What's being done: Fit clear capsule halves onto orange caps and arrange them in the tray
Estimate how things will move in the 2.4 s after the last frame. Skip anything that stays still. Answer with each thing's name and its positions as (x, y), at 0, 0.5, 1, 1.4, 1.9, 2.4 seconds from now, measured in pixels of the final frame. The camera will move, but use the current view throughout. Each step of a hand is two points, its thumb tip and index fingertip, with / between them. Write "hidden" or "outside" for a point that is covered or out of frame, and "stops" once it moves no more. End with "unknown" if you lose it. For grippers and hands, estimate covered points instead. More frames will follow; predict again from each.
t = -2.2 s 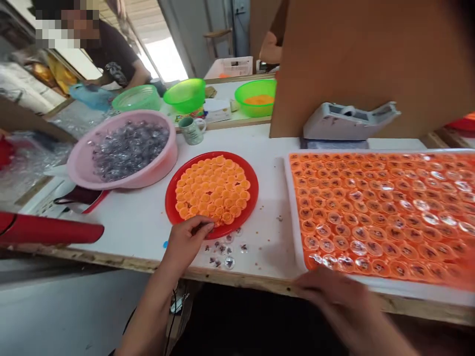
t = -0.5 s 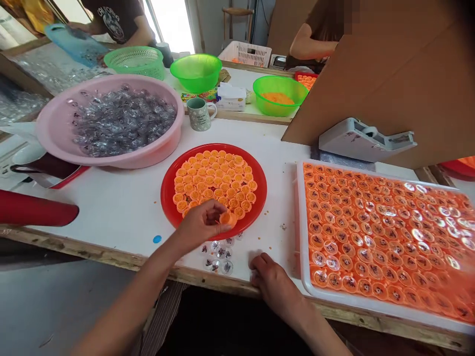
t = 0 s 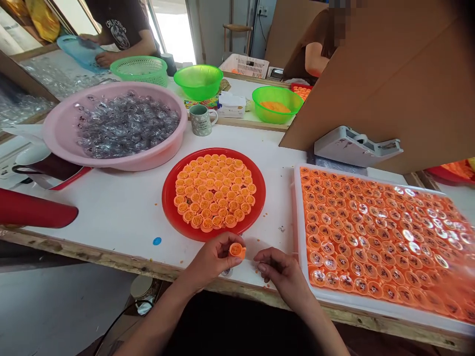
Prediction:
orange cap: (237, 251) (248, 252) (259, 249) (261, 244) stops
clear capsule half: (256, 264) (266, 255) (267, 251) (263, 245) stops
left hand: (244, 260)/(244, 246) (255, 263)/(255, 248) (266, 255)/(265, 250) (261, 253)/(267, 251) (265, 258)/(266, 252) (265, 255)/(267, 243)
right hand: (258, 264)/(256, 261) (266, 255)/(267, 255) (265, 252)/(267, 252) (264, 250)/(268, 254) (265, 251)/(264, 255) (270, 253)/(268, 255)

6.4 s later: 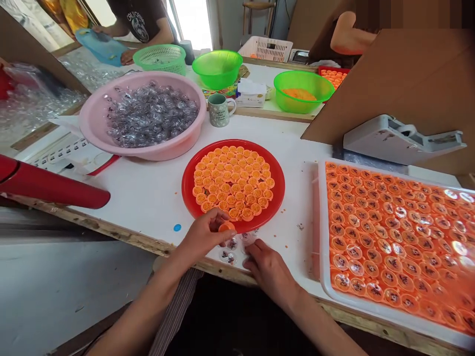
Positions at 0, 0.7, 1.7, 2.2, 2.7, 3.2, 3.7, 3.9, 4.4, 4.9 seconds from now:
orange cap: (226, 228) (240, 242) (260, 248) (277, 244) (281, 239) (282, 247) (286, 247) (286, 246) (289, 244) (291, 251)
clear capsule half: (249, 240) (255, 242) (292, 256) (294, 252) (294, 248) (289, 257) (296, 243) (298, 240) (306, 235) (315, 237)
left hand: (235, 231)/(231, 224) (252, 245)/(252, 237) (271, 254)/(272, 241) (290, 255)/(288, 239) (286, 239)/(285, 236) (286, 239)/(283, 243) (288, 242)/(292, 244) (295, 253)/(296, 246) (288, 251)/(293, 245) (292, 257)/(292, 242)
right hand: (252, 262)/(245, 259) (260, 260)/(257, 264) (289, 258)/(284, 252) (292, 251)/(293, 254) (286, 253)/(287, 258) (287, 261)/(286, 265) (290, 250)/(292, 254) (290, 248)/(293, 254) (294, 252)/(299, 251) (298, 261)/(297, 261)

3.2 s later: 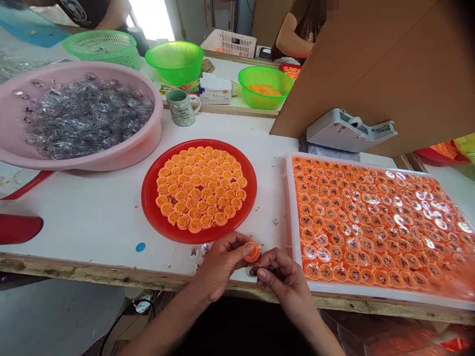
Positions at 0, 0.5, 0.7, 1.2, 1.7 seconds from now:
clear capsule half: (254, 270) (261, 251) (262, 247) (268, 243) (274, 247)
left hand: (255, 244)/(254, 248) (258, 247)/(263, 247) (265, 257)/(267, 249) (259, 256)/(263, 249) (261, 263)/(261, 247)
right hand: (259, 267)/(260, 271) (262, 254)/(266, 256) (262, 251)/(266, 256) (265, 256)/(269, 254) (268, 266)/(266, 268)

